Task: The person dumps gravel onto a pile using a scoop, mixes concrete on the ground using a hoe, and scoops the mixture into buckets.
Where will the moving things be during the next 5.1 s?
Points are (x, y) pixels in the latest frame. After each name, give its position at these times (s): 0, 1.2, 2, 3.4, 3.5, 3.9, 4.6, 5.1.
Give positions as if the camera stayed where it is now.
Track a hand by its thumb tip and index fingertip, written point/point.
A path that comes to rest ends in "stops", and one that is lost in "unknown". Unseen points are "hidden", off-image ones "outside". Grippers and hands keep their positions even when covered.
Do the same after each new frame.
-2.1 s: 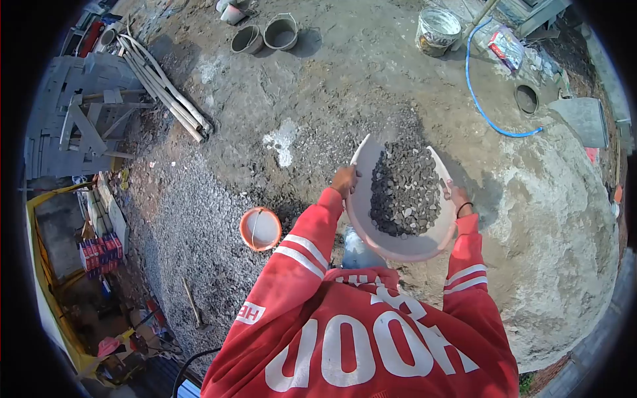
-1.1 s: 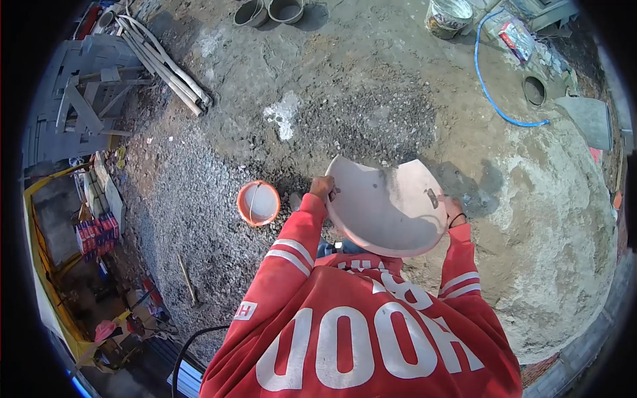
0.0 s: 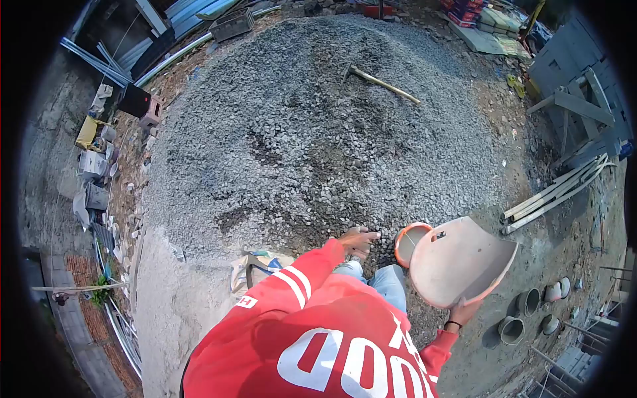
pink plastic scoop: (460, 264) (358, 134) (354, 168) (360, 163) stops
wooden-handled hoe: (378, 83) (378, 83) (375, 85) (302, 16) (299, 26) (304, 45) (338, 102) (319, 43)
left hand: (378, 232)/(368, 228) (350, 116)/(341, 118) (341, 158)/(337, 165) (303, 3)/(298, 3) (301, 13)/(296, 13) (305, 37)/(300, 38) (343, 105)/(342, 107) (326, 35)/(322, 37)
right hand: (464, 297)/(481, 296) (394, 122)/(400, 122) (397, 94)/(402, 92) (306, 35)/(308, 36) (302, 42)/(305, 44) (309, 54)/(312, 56) (367, 119)/(371, 119) (339, 77)/(342, 74)

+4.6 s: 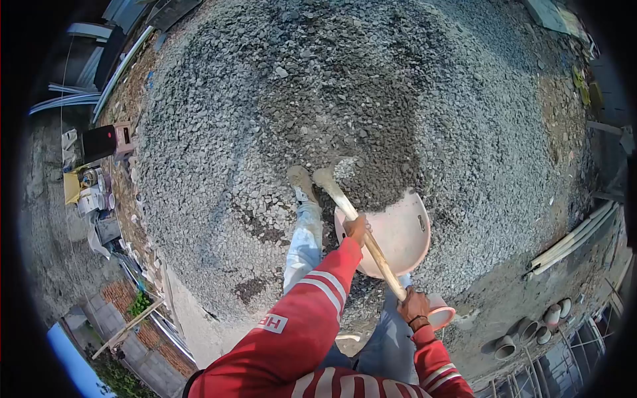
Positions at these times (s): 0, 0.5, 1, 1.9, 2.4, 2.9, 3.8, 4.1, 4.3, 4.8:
wooden-handled hoe: (356, 225) (283, 82) (302, 55) (381, 238) (261, 77) (266, 95) (381, 266) (370, 155) (365, 74) (372, 166)
left hand: (364, 212)/(362, 216) (309, 83)/(299, 85) (305, 41)/(301, 43) (389, 243)/(387, 247) (276, 73)/(273, 79) (273, 85)/(264, 91) (394, 268)/(392, 271) (391, 167)/(382, 166) (376, 53)/(372, 54) (379, 161)/(372, 162)
right hand: (401, 301)/(408, 292) (357, 209)/(363, 195) (328, 127)/(333, 117) (408, 317)/(410, 309) (320, 189)/(322, 170) (297, 174)/(299, 164) (423, 331)/(426, 323) (408, 260)/(411, 252) (394, 166)/(397, 150) (385, 258)/(389, 246)

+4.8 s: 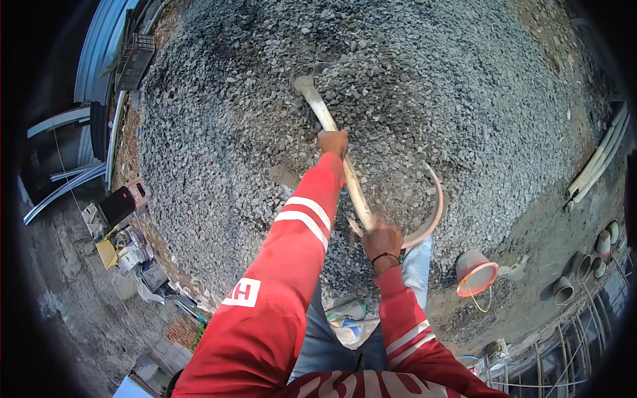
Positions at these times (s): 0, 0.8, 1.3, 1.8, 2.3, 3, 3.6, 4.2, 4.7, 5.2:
pink plastic scoop: (400, 207) (400, 207) (400, 207) (397, 216) (386, 223) (404, 274) outside (438, 392) (430, 384) (466, 367)
wooden-handled hoe: (333, 137) (385, 217) (438, 118) (405, 108) stops
left hand: (343, 129)/(337, 132) (416, 222)/(408, 220) (345, 211)/(343, 216) (347, 216)/(356, 219) (339, 202)/(345, 206) (343, 282)/(353, 268) outside (456, 389)/(446, 384) (451, 384)/(454, 377) (481, 354)/(483, 347)
right hand: (373, 232)/(376, 217) (472, 263)/(475, 256) (464, 146)/(483, 137) (430, 171)/(437, 170) (434, 199)/(428, 204) (447, 275)/(438, 280) outside outside/(431, 394) (420, 387)/(410, 381) (472, 380)/(464, 375)

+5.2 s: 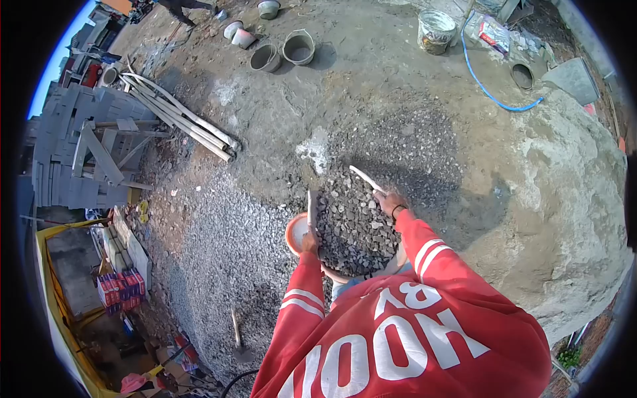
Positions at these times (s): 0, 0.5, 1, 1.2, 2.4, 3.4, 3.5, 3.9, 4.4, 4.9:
pink plastic scoop: (356, 224) (396, 203) (405, 183) (382, 175) (454, 164) (315, 269) (303, 303) (295, 316) stops
orange bucket: (302, 234) (302, 234) (302, 234) (302, 234) (302, 234) (302, 234) (302, 234) (302, 234) (326, 231) (370, 176)
left hand: (321, 228)/(317, 229) (369, 171)/(364, 177) (374, 150)/(371, 157) (345, 141)/(351, 150) (411, 119)/(412, 129) (313, 310)/(304, 315) (307, 323)/(307, 328) (315, 297)/(315, 299) (310, 243)/(299, 245) (364, 199)/(366, 200)
right hand: (375, 189)/(386, 195) (434, 169)/(431, 183) (445, 133)/(447, 147) (422, 131)/(425, 139) (490, 137)/(490, 143) (375, 180)/(377, 182) (358, 205)/(361, 207) (294, 234)/(296, 237) (313, 231)/(320, 232) (362, 192)/(364, 189)

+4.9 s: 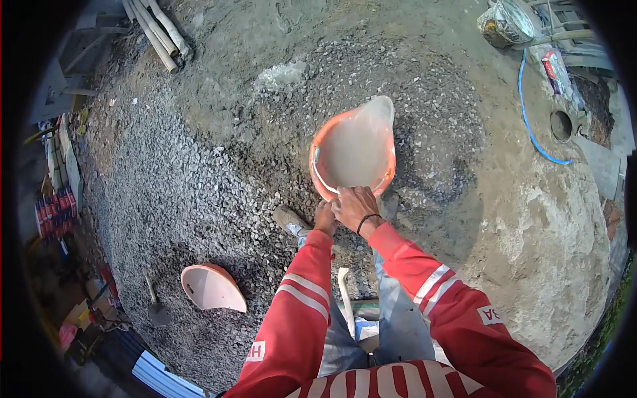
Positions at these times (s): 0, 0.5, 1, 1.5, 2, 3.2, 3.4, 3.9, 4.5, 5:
orange bucket: (353, 156) (383, 200) (443, 184) (398, 212) (440, 194) (351, 193) (371, 188) (428, 156) (383, 187) (384, 154)
left hand: (333, 194)/(336, 194) (378, 232)/(378, 233) (428, 216)/(427, 216) (403, 239)/(398, 238) (430, 222)/(426, 222) (341, 226)/(343, 226) (356, 215)/(358, 219) (419, 189)/(418, 189) (395, 217)/(398, 221) (368, 182)/(368, 187)
right hand: (338, 202)/(343, 196) (416, 204)/(418, 202) (454, 223)/(456, 220) (439, 215)/(442, 217) (449, 225)/(454, 226) (367, 205)/(374, 205) (404, 175)/(407, 174) (442, 190)/(447, 189) (420, 163)/(425, 166) (415, 183)/(422, 187)

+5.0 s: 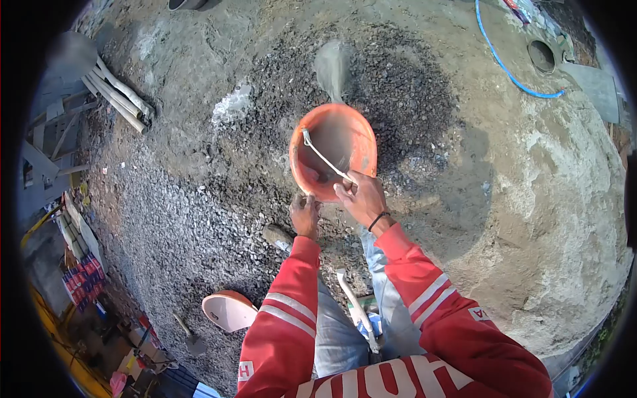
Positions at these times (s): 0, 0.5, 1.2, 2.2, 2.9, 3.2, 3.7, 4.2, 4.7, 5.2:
orange bucket: (333, 152) (390, 181) (279, 231) (201, 271) stops
left hand: (310, 191)/(312, 195) (377, 201)/(377, 207) (239, 272)/(246, 274) (186, 298)/(175, 299) unknown
right hand: (336, 185)/(349, 185) (408, 164)/(417, 172) (266, 294)/(253, 279) (344, 329)/(354, 328) (428, 295)/(427, 288) (444, 258)/(439, 263) (374, 232)/(376, 229) (177, 302)/(181, 295) (257, 241)/(263, 240) (187, 238)/(189, 237)

